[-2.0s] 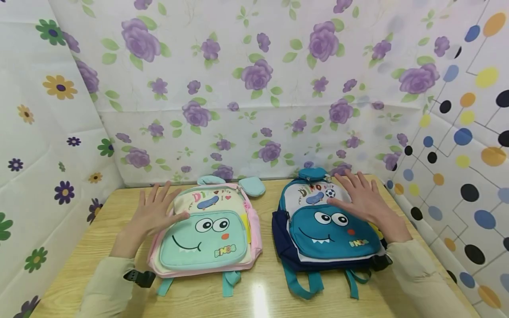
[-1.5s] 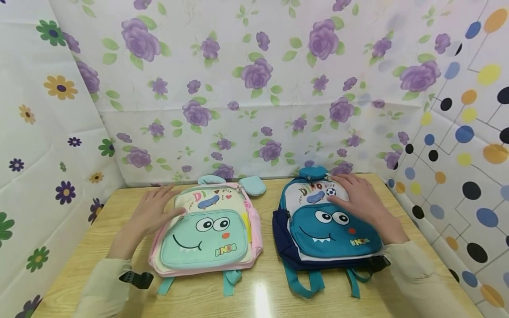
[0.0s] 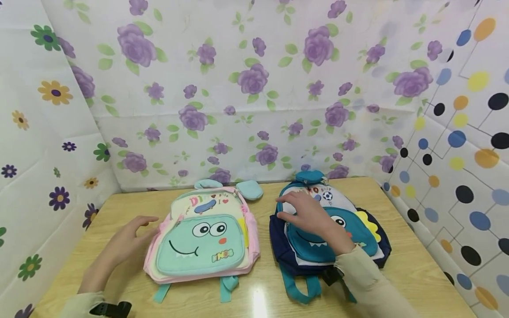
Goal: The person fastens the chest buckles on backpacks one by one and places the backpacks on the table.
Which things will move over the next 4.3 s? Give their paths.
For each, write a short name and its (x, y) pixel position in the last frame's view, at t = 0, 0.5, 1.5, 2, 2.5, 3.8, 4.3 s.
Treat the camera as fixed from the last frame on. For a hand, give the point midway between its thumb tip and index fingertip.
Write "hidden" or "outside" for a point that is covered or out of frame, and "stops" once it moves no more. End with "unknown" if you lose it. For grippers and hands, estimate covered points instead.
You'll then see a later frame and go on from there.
pink and mint dinosaur backpack: (203, 234) (203, 234) (203, 234) (203, 234) (202, 234) (195, 224) (192, 221)
left hand: (158, 220) (155, 224) (160, 227) (160, 229) (161, 230) (155, 207) (155, 194)
right hand: (273, 207) (262, 212) (244, 224) (236, 232) (235, 234) (230, 234) (226, 235)

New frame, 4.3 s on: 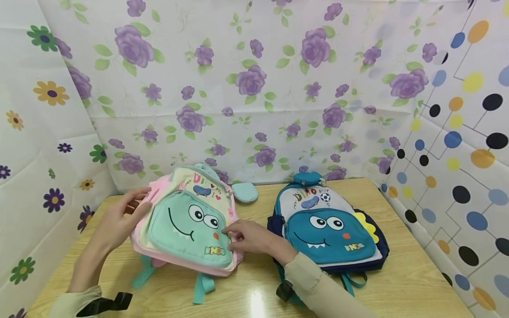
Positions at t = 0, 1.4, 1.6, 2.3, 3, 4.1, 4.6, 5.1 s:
pink and mint dinosaur backpack: (188, 223) (185, 215) (185, 215) (186, 217) (192, 215) (206, 215) (213, 214) (217, 215)
left hand: (151, 195) (177, 174) (182, 173) (194, 171) (203, 169) (219, 168) (230, 167) (239, 169)
right hand: (223, 236) (210, 238) (208, 238) (202, 242) (221, 215) (232, 194) (234, 192) (238, 192)

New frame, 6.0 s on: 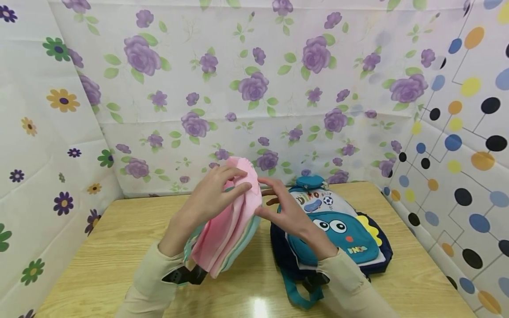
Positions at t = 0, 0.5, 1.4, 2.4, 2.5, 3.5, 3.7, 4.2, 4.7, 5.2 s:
pink and mint dinosaur backpack: (227, 217) (231, 218) (236, 222) (226, 228) (225, 228) (217, 230) stops
left hand: (246, 179) (231, 185) (194, 212) (188, 228) (187, 229) (183, 230) (183, 229) (193, 226) (197, 229) (196, 231)
right hand: (252, 191) (260, 195) (274, 205) (266, 225) (265, 226) (258, 235) (261, 231) (253, 221) (235, 220) (219, 224)

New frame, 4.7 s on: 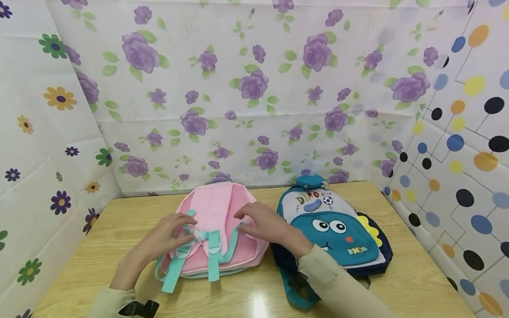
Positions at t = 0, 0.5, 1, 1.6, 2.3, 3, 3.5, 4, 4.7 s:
right hand: (234, 220) (218, 224) (205, 228) (199, 232) (197, 232) (204, 233) (208, 229) stops

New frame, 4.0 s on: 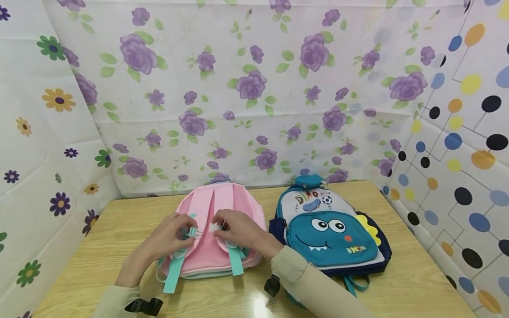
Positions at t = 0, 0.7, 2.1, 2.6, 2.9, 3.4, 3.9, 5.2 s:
left hand: (195, 232) (199, 229) (202, 229) (209, 229) (212, 232) (227, 227) (241, 226) (275, 225)
right hand: (211, 226) (208, 226) (216, 225) (235, 218) (248, 217) (273, 213) (292, 212) (330, 211)

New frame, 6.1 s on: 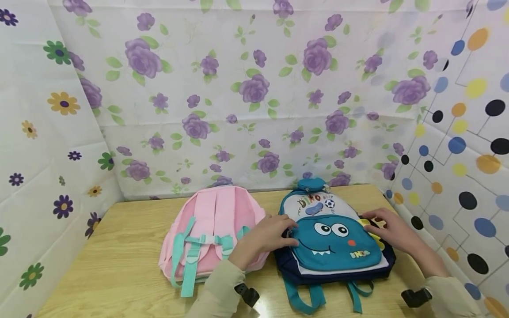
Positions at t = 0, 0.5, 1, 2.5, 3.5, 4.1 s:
teal and navy dinosaur backpack: (333, 235) (333, 235) (336, 234) (349, 227) (357, 221) (356, 217)
left hand: (295, 233) (298, 240) (300, 238) (310, 236) (320, 233) (323, 235)
right hand: (357, 219) (358, 222) (360, 219) (379, 206) (377, 192) (366, 187)

